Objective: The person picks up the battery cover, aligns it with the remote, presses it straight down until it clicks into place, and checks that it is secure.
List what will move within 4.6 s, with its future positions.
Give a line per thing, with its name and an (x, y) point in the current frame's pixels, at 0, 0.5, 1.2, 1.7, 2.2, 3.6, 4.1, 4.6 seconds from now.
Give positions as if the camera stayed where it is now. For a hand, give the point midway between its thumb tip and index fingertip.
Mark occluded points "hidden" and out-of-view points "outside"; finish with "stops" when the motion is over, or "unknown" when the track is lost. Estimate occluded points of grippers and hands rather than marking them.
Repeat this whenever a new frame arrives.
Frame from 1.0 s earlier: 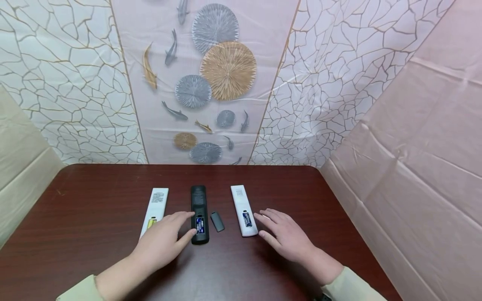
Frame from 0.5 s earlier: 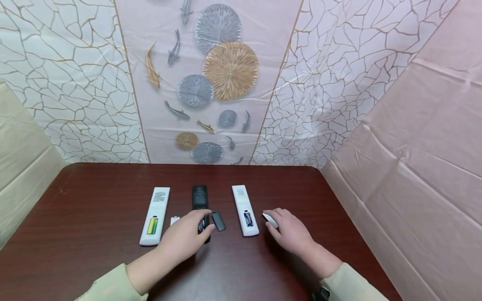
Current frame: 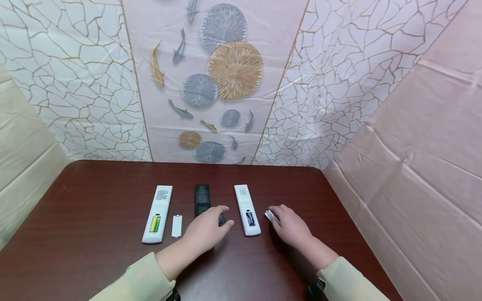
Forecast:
left hand: (236, 215) (248, 210) (257, 209) (253, 203) (254, 201) (250, 198) stops

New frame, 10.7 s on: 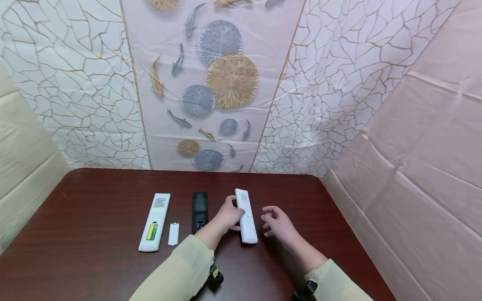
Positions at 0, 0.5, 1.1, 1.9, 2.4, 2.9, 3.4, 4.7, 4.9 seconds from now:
left hand: (245, 202) (245, 204) (249, 206) (244, 204) (229, 198) (219, 198) (213, 199) (206, 200) (205, 200)
right hand: (267, 212) (269, 214) (269, 214) (264, 212) (243, 209) (234, 210) (223, 213) (218, 219) (218, 219)

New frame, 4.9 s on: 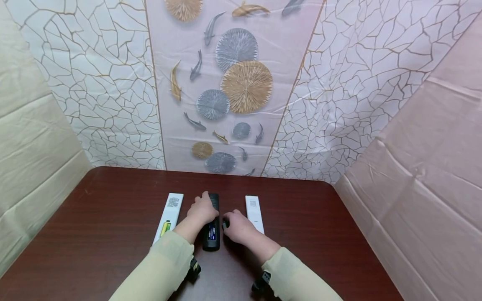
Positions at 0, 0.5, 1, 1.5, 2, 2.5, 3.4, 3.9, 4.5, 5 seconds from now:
black remote: (213, 222) (214, 222) (215, 221) (215, 222) (215, 221) (217, 214) (218, 213) stops
left hand: (217, 201) (218, 201) (215, 199) (216, 201) (217, 198) (217, 190) (219, 189) stops
right hand: (229, 221) (230, 221) (232, 219) (233, 214) (234, 212) (239, 211) (232, 210) (229, 213) stops

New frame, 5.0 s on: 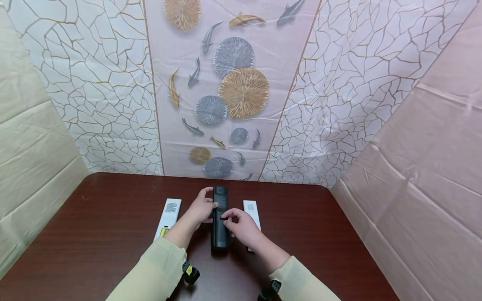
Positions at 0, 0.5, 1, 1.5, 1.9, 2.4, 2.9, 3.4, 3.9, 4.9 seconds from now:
left hand: (220, 193) (220, 194) (219, 193) (220, 194) (220, 194) (220, 194) (221, 197) (218, 201) stops
right hand: (228, 218) (227, 218) (231, 209) (231, 210) (230, 210) (230, 211) (240, 217) (247, 225) (253, 227) (249, 228)

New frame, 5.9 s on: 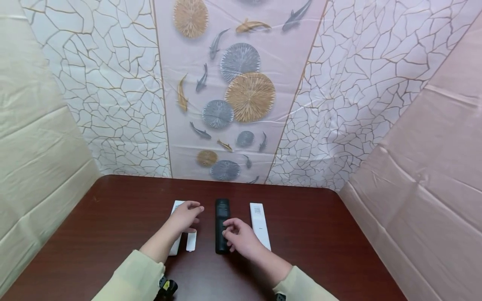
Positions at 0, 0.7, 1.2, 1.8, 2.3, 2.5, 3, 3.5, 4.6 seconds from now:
white remote with yellow-green batteries: (175, 228) (175, 228) (175, 228) (175, 228) (176, 228) (177, 227) (177, 226) (177, 226) (186, 219)
white battery cover with tabs: (191, 241) (191, 241) (191, 241) (191, 241) (191, 240) (190, 241) (190, 238) (192, 237) (207, 232)
left hand: (207, 205) (187, 208) (181, 214) (182, 214) (183, 212) (184, 212) (184, 211) (181, 207) (188, 200)
right hand: (228, 227) (204, 233) (197, 236) (196, 237) (197, 235) (196, 233) (197, 228) (201, 227) (214, 221)

